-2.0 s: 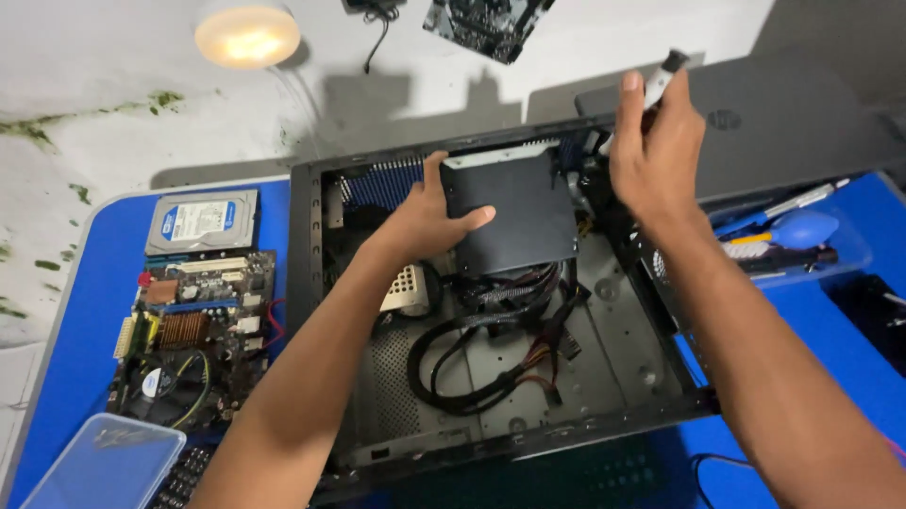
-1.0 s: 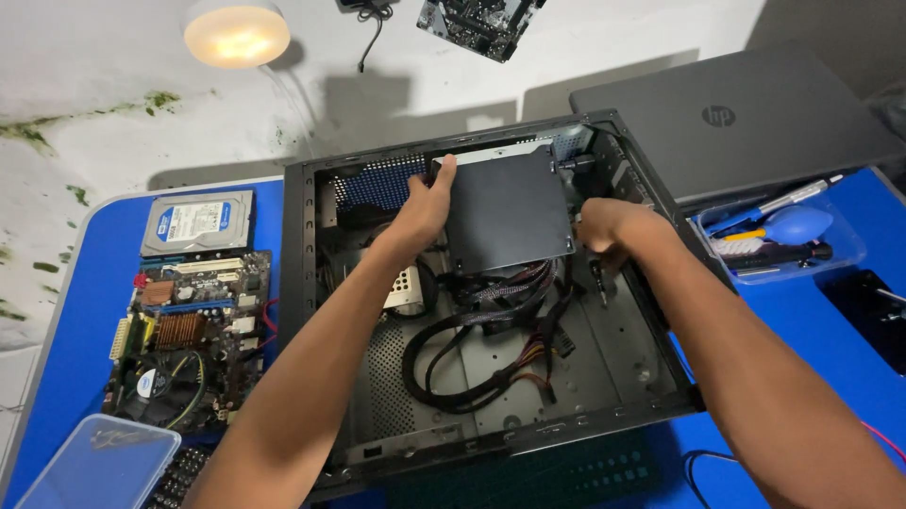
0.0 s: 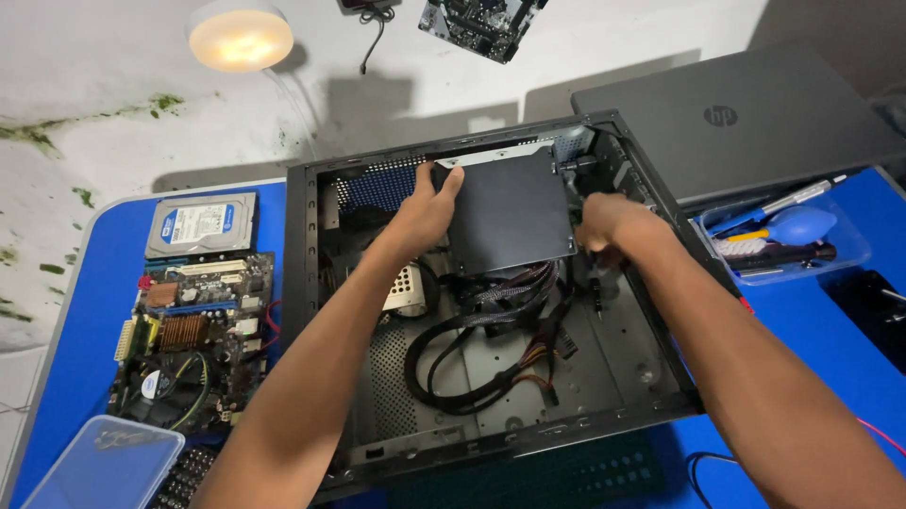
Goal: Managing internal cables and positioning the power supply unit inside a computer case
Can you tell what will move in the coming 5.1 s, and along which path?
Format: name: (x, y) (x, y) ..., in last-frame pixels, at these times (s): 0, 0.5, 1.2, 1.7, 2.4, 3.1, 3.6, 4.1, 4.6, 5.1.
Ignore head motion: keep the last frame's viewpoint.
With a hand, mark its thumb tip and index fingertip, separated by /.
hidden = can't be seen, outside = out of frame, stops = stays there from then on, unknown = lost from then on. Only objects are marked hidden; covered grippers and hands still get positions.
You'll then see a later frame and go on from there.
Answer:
black power supply unit: (510, 209) (508, 210) (508, 209) (516, 221) (517, 226) (536, 200) (544, 175) (547, 173) (539, 176) (538, 174)
left hand: (459, 167)/(432, 170) (459, 169)/(440, 162) (457, 159)/(431, 179) (457, 166)/(462, 162) (455, 179)/(467, 163) (469, 147)/(458, 134) (480, 152)/(487, 128) (509, 190)/(489, 127) (511, 192)/(469, 150) (512, 187)/(472, 159)
right hand: (575, 245)/(596, 236) (532, 168)/(549, 137) (506, 145)/(536, 182) (529, 153)/(545, 162) (530, 135)/(555, 152) (587, 141)/(577, 156) (597, 135)/(581, 150) (594, 129)/(575, 146) (585, 123)/(562, 144) (584, 116)/(561, 142)

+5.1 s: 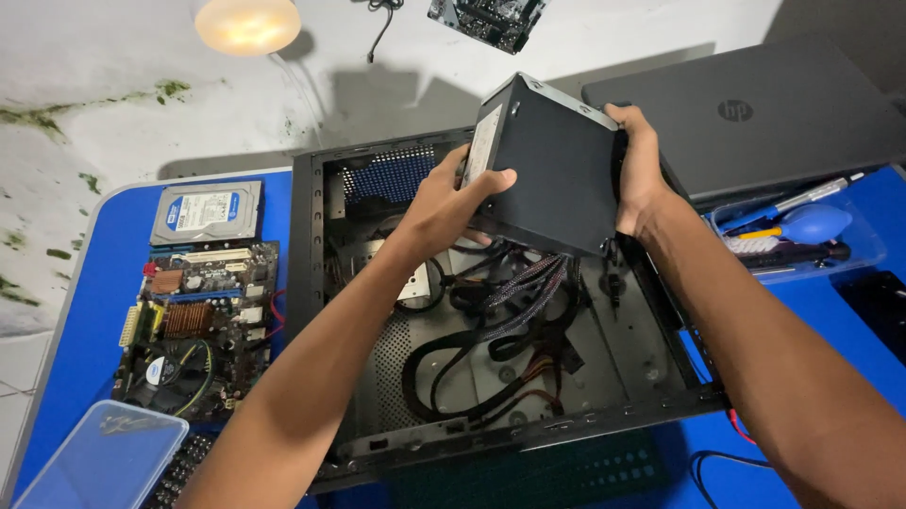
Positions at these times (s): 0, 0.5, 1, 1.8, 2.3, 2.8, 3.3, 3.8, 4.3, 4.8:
black power supply unit: (545, 165) (547, 170) (553, 173) (554, 171) (559, 172) (564, 175) (544, 157) (535, 155) (579, 160) (579, 163)
left hand: (518, 178)/(477, 150) (529, 205)/(483, 140) (553, 228)/(490, 135) (567, 236)/(499, 142) (573, 236)/(505, 146) (572, 243)/(515, 146) (552, 211)/(491, 120) (553, 213)/(480, 119) (512, 144)/(499, 145) (545, 185)/(500, 153)
right hand: (593, 107)/(569, 133) (604, 93)/(571, 123) (604, 114)/(579, 137) (609, 116)/(580, 139) (614, 113)/(576, 141) (597, 115)/(574, 151) (623, 55)/(605, 100) (560, 110)/(595, 100) (643, 80)/(579, 120) (637, 84)/(577, 92)

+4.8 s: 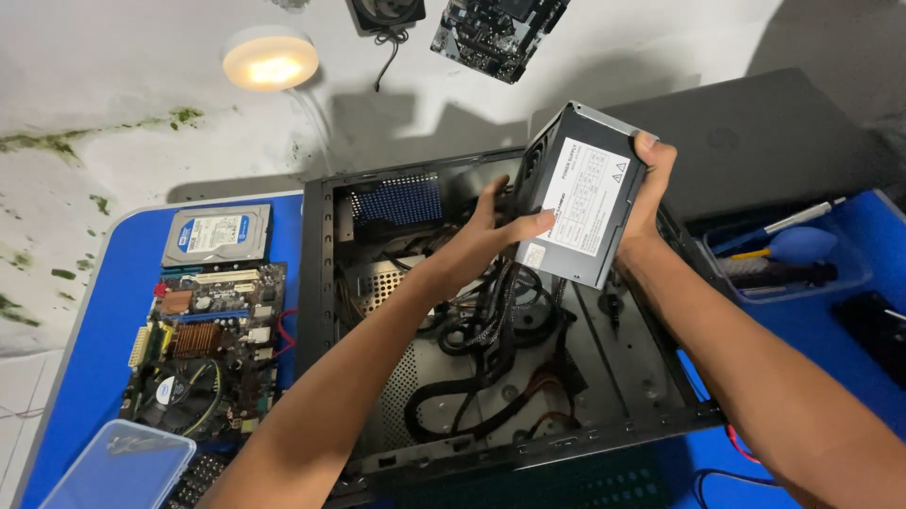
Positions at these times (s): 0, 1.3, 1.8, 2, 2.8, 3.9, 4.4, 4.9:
black power supply unit: (580, 194) (572, 190) (563, 194) (566, 190) (576, 195) (556, 212) (557, 214) (557, 220)
left hand: (550, 215)/(505, 181) (552, 203)/(498, 176) (554, 205)/(488, 177) (558, 211)/(485, 177) (517, 144)/(537, 176) (511, 191)/(486, 210) (516, 187)/(481, 211) (532, 187)/(491, 205)
right hand: (633, 124)/(578, 129) (651, 123)/(579, 120) (643, 125)/(580, 126) (656, 124)/(611, 143) (658, 117)/(618, 138) (627, 115)/(591, 146) (617, 124)/(574, 153) (612, 135)/(566, 163)

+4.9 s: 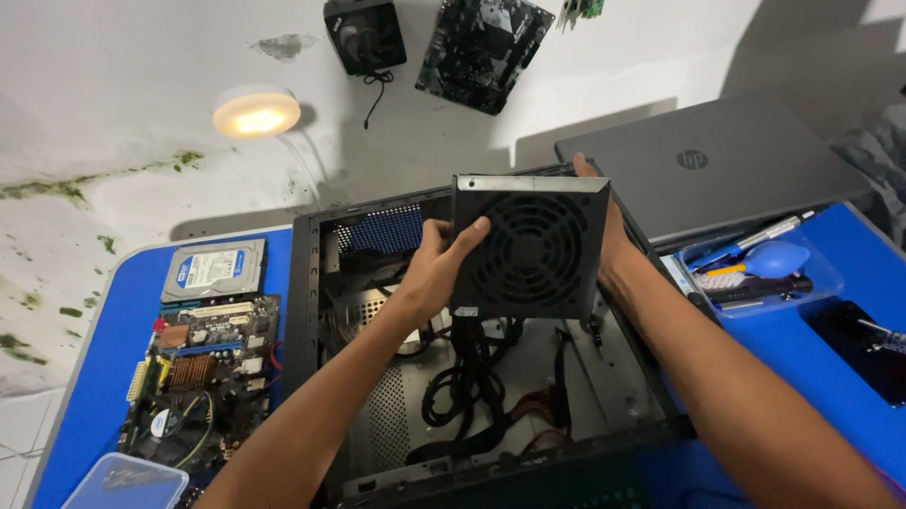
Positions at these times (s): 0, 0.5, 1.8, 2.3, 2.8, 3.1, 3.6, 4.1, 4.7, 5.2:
black power supply unit: (528, 245) (529, 246) (480, 208) (479, 214) (494, 227) (495, 234) (489, 245) (492, 247) (490, 248) (498, 249)
black power cable bundle: (477, 387) (480, 389) (474, 359) (473, 363) (468, 366) (471, 374) (469, 379) (472, 379) (475, 378) (478, 383)
left hand: (494, 217)/(466, 233) (509, 225)/(477, 221) (451, 198)/(422, 183) (448, 208)/(416, 192) (467, 225)/(440, 203) (483, 231)/(444, 208) (480, 229)/(439, 214) (470, 243)/(421, 221) (485, 405)/(451, 376) (442, 386)/(436, 361)
right hand: (574, 164)/(537, 190) (573, 160)/(534, 190) (531, 280)/(528, 264) (518, 272)/(526, 236) (568, 153)/(505, 186) (522, 186)/(522, 183) (512, 192)/(530, 198) (509, 195)/(536, 197) (497, 203)/(526, 171) (487, 253)/(502, 183)

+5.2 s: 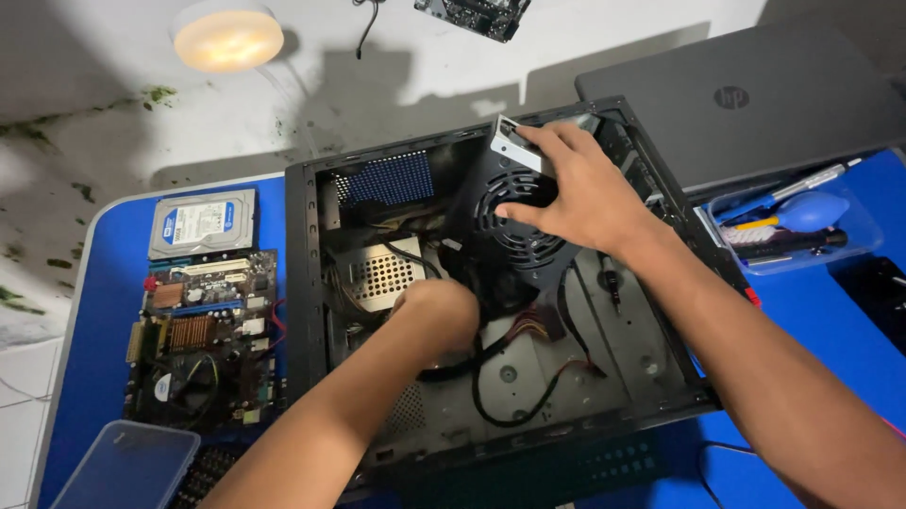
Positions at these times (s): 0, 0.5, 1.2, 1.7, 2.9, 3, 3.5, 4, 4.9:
black power supply unit: (515, 205) (512, 206) (511, 202) (510, 199) (506, 190) (508, 191) (510, 183) (502, 187) (498, 185)
left hand: (451, 346)/(443, 320) (459, 324)/(454, 319) (450, 326)/(446, 320) (457, 336)/(454, 316) (496, 337)/(456, 296) (498, 292)/(447, 274) (506, 168)/(461, 130) (501, 185)/(498, 150) (501, 195)/(496, 153)
right hand: (503, 210)/(521, 128) (503, 205)/(518, 129) (506, 203)/(517, 131) (505, 205)/(516, 130) (508, 189)/(514, 124) (511, 197)/(521, 121) (521, 231)/(528, 141) (517, 247)/(517, 149) (521, 250)/(519, 152)

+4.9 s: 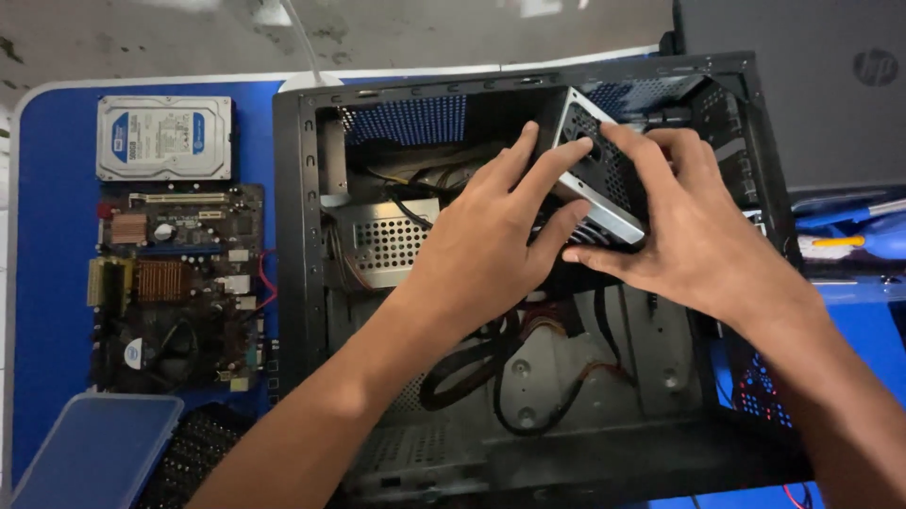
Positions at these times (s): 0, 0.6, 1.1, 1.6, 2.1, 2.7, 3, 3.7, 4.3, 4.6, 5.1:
black power supply unit: (573, 184) (575, 188) (576, 185) (579, 184) (585, 191) (592, 204) stops
left hand: (583, 214)/(586, 146) (585, 222)/(590, 152) (580, 218)/(585, 147) (578, 197)/(583, 130) (588, 190)/(589, 118) (573, 188)/(589, 104) (572, 189)/(588, 109) (573, 225)/(566, 103) (523, 376)/(476, 317) (493, 332)/(477, 308) (486, 309)/(478, 291)
right hand: (579, 265)/(607, 131) (584, 269)/(614, 135) (585, 268)/(610, 132) (585, 247)/(617, 127) (594, 237)/(624, 131) (602, 233)/(626, 131) (600, 236)/(624, 132) (603, 225)/(648, 127) (537, 345)/(527, 347) (554, 337)/(549, 332) (549, 334)/(531, 313)

